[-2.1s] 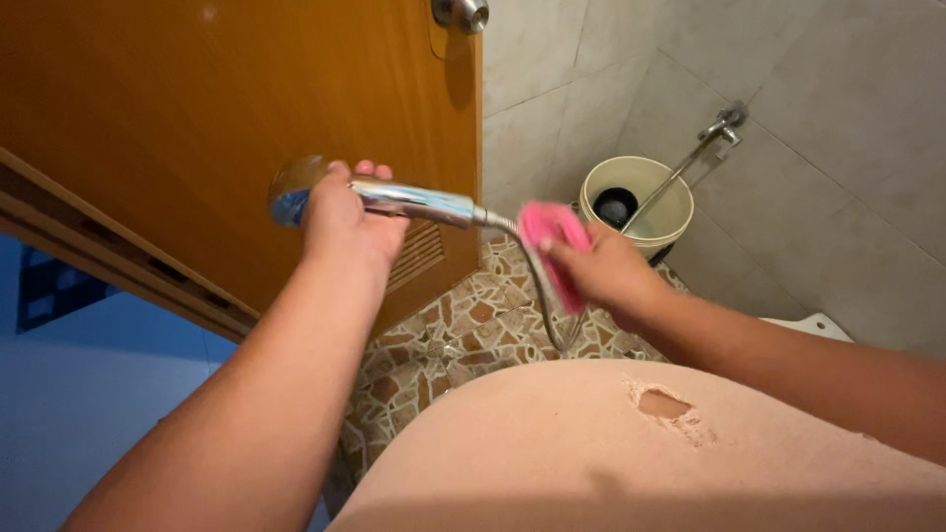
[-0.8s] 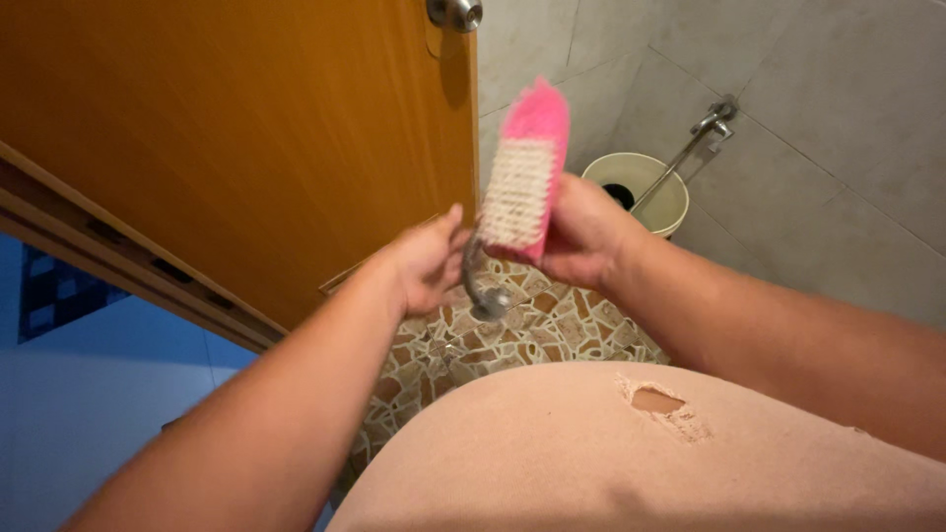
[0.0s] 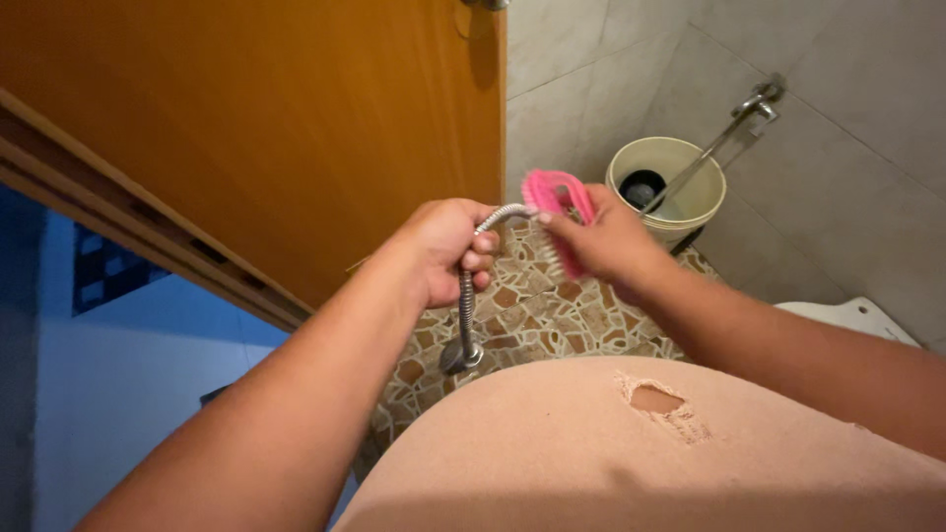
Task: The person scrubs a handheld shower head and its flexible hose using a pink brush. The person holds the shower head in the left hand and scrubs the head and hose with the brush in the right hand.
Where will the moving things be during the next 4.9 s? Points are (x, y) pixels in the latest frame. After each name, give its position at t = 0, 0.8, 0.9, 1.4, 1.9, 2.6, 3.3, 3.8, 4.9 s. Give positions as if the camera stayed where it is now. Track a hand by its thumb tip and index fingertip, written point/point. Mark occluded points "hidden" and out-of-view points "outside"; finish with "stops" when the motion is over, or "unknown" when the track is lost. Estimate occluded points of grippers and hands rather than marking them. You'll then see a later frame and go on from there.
pink scrub brush: (556, 214) (558, 207) (530, 200) (555, 223) (594, 228) (570, 221) (563, 211) (615, 239) (581, 244)
chrome shower head with flexible hose: (473, 251) (486, 269) (477, 272) (489, 245) (510, 257) (500, 254) (501, 259) (506, 239) (535, 259)
left hand: (492, 213)/(498, 222) (493, 226)/(510, 229) (498, 222)/(517, 227) (514, 208)/(515, 232) (523, 232)/(535, 249) (507, 225)/(522, 238) (518, 222)/(536, 241) (509, 205)/(526, 251) (533, 277)/(512, 260)
right hand: (537, 211)/(551, 195) (542, 198)/(544, 187) (541, 201)/(537, 183) (562, 227)/(559, 200) (579, 231)/(584, 205) (564, 217)/(567, 199) (564, 209)/(564, 186) (595, 228)/(601, 214) (578, 251)/(576, 230)

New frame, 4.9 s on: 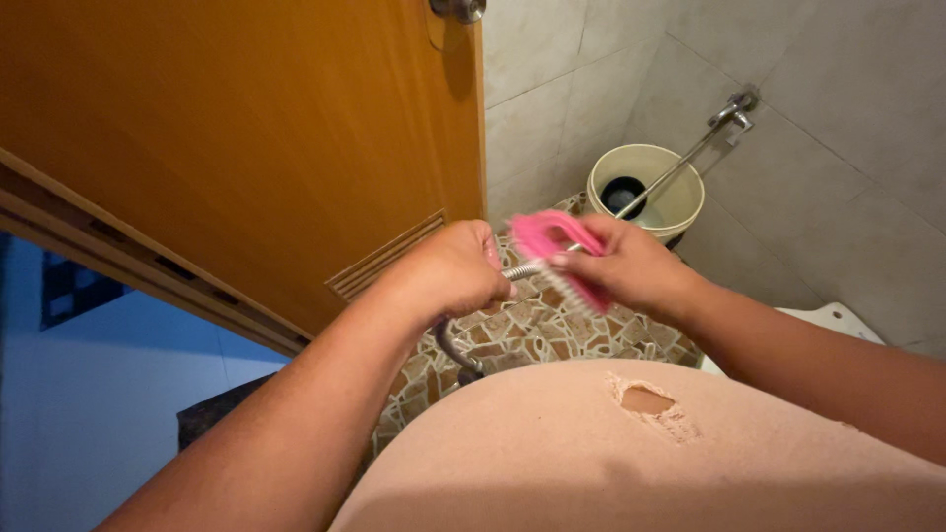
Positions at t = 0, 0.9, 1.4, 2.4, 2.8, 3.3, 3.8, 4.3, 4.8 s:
pink scrub brush: (560, 256) (581, 225) (596, 223) (649, 153) (626, 138) (593, 198) (623, 141) (615, 132) (572, 100)
chrome shower head with flexible hose: (514, 273) (496, 225) (478, 199) (603, 137) (593, 128) (574, 133) (557, 126) (560, 126) (536, 125)
left hand: (513, 291)/(491, 275) (488, 235)/(489, 257) (465, 208)/(469, 231) (591, 151)/(583, 184) (594, 143)/(580, 178) (565, 121)/(560, 151) (550, 119)/(555, 144) (552, 121)/(555, 142) (540, 111)/(536, 140)
right hand: (557, 263)/(555, 242) (564, 227)/(567, 215) (590, 228)/(595, 219) (647, 151)/(629, 140) (619, 146)/(598, 141) (605, 179)/(597, 193) (612, 152)/(619, 141) (619, 159)/(617, 141) (595, 130)/(591, 103)

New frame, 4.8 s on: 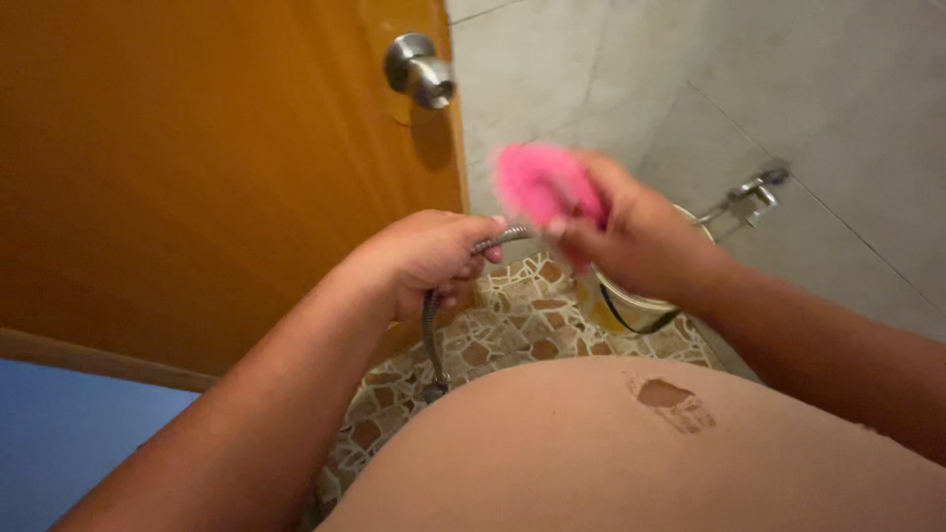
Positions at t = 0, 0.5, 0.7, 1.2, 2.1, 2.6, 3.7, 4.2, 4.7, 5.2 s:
pink scrub brush: (547, 195) (531, 206) (624, 225) (631, 217) (563, 209) (563, 189) (576, 190) (573, 153) (621, 156) (629, 159)
chrome shower head with flexible hose: (495, 239) (473, 208) (459, 196) (459, 172) (485, 286) (545, 192) (555, 171) (541, 163) (559, 166) (541, 183)
left hand: (500, 222)/(494, 258) (455, 199)/(453, 233) (440, 186)/(440, 216) (434, 169)/(446, 192) (529, 199)/(527, 232) (538, 195)/(531, 221) (542, 163)/(529, 196) (530, 152)/(535, 180) (556, 168)/(551, 172) (528, 172)/(537, 204)
right hand: (572, 239)/(572, 195) (547, 224)/(541, 206) (575, 216)/(579, 219) (612, 220)/(612, 210) (593, 208)/(574, 199) (591, 193)/(565, 180) (601, 206)/(587, 186) (595, 175)/(583, 142) (626, 196)/(609, 174) (635, 184)/(616, 137)

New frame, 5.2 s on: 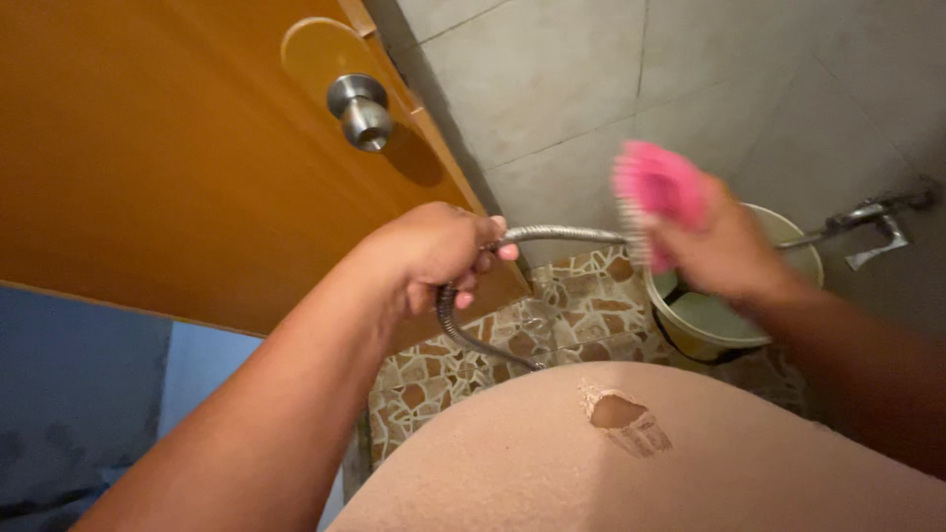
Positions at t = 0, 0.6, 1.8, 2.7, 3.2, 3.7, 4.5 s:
pink scrub brush: (656, 199) (645, 200) (638, 238) (632, 225) (632, 214) (589, 208) (608, 208)
chrome shower head with flexible hose: (517, 233) (520, 224) (527, 217) (516, 207) (519, 211) (511, 200) (519, 210)
left hand: (504, 221)/(509, 258) (511, 208)/(505, 249) (509, 212)/(496, 230) (501, 189)/(505, 233) (506, 191)/(509, 236) (497, 183)/(500, 224) (510, 195)/(515, 231)
right hand: (658, 232)/(646, 169) (650, 216)/(665, 174) (643, 228)/(628, 232) (632, 242)/(636, 214) (634, 232)/(629, 207) (592, 234)/(596, 194) (597, 221)/(589, 209)

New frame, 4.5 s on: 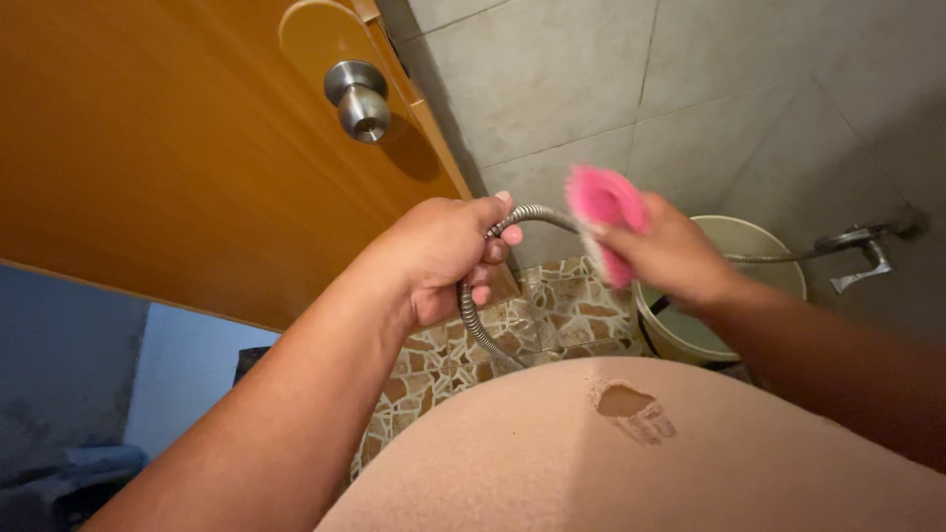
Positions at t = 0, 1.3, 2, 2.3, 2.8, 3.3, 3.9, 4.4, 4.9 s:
pink scrub brush: (606, 219) (872, 289) (495, 434) (393, 418) (469, 426) (377, 400) (416, 321) (406, 299) (451, 298)
chrome shower head with flexible hose: (517, 214) (647, 359) (437, 394) (336, 434) (355, 415) (311, 421) (315, 352) (317, 315) (288, 312)
left hand: (510, 198)/(512, 235) (641, 307)/(674, 363) (437, 356)/(448, 397) (320, 355)/(393, 427) (323, 325)/(403, 418) (293, 318)/(357, 417) (307, 275)/(343, 356) (299, 306)/(323, 330) (260, 314)/(284, 325)
right hand: (595, 231)/(587, 219) (848, 304)/(762, 269) (474, 444)/(506, 399) (380, 451)/(419, 390) (436, 433)/(478, 395) (363, 440)/(409, 385) (411, 345)/(436, 315) (419, 322)/(430, 291) (448, 306)/(450, 289)

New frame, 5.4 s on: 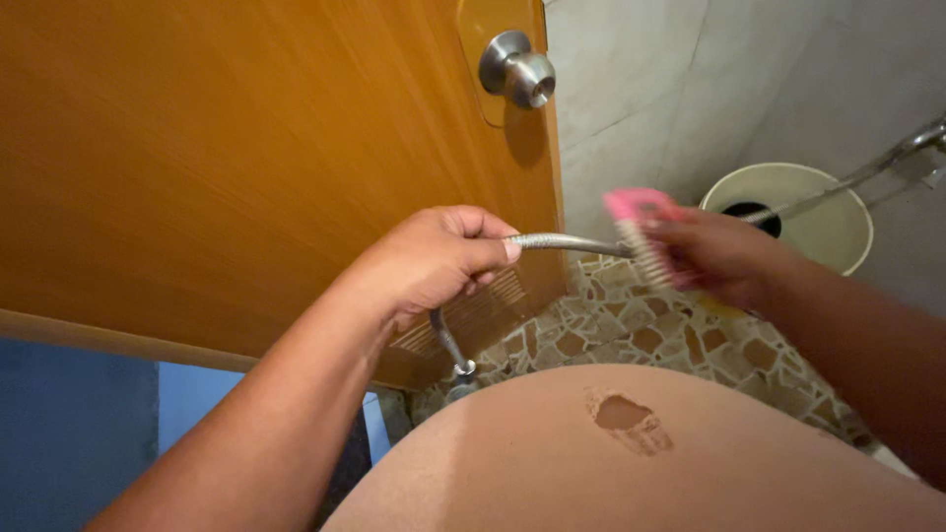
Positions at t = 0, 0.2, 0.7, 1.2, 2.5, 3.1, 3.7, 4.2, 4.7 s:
pink scrub brush: (647, 236) (602, 252) (627, 214) (689, 191) (681, 233) (714, 249) (732, 151) (742, 221) (841, 228)
chrome shower head with flexible hose: (532, 241) (533, 262) (559, 253) (568, 237) (575, 229) (573, 234) (595, 177) (671, 205) (771, 161)
left hand: (517, 251)/(519, 253) (520, 272)/(522, 265) (548, 243)/(530, 268) (559, 248)/(545, 261) (577, 214)/(575, 254) (562, 224)/(564, 255) (573, 166)/(582, 204) (612, 91)/(637, 125) (704, 18)/(722, 57)
right hand: (646, 226)/(634, 229) (629, 255)/(608, 250) (658, 221)/(637, 208) (697, 205)/(690, 190) (668, 231)/(681, 207) (698, 232)/(698, 243) (746, 153)/(723, 161) (773, 238)/(737, 230) (863, 215)/(816, 207)

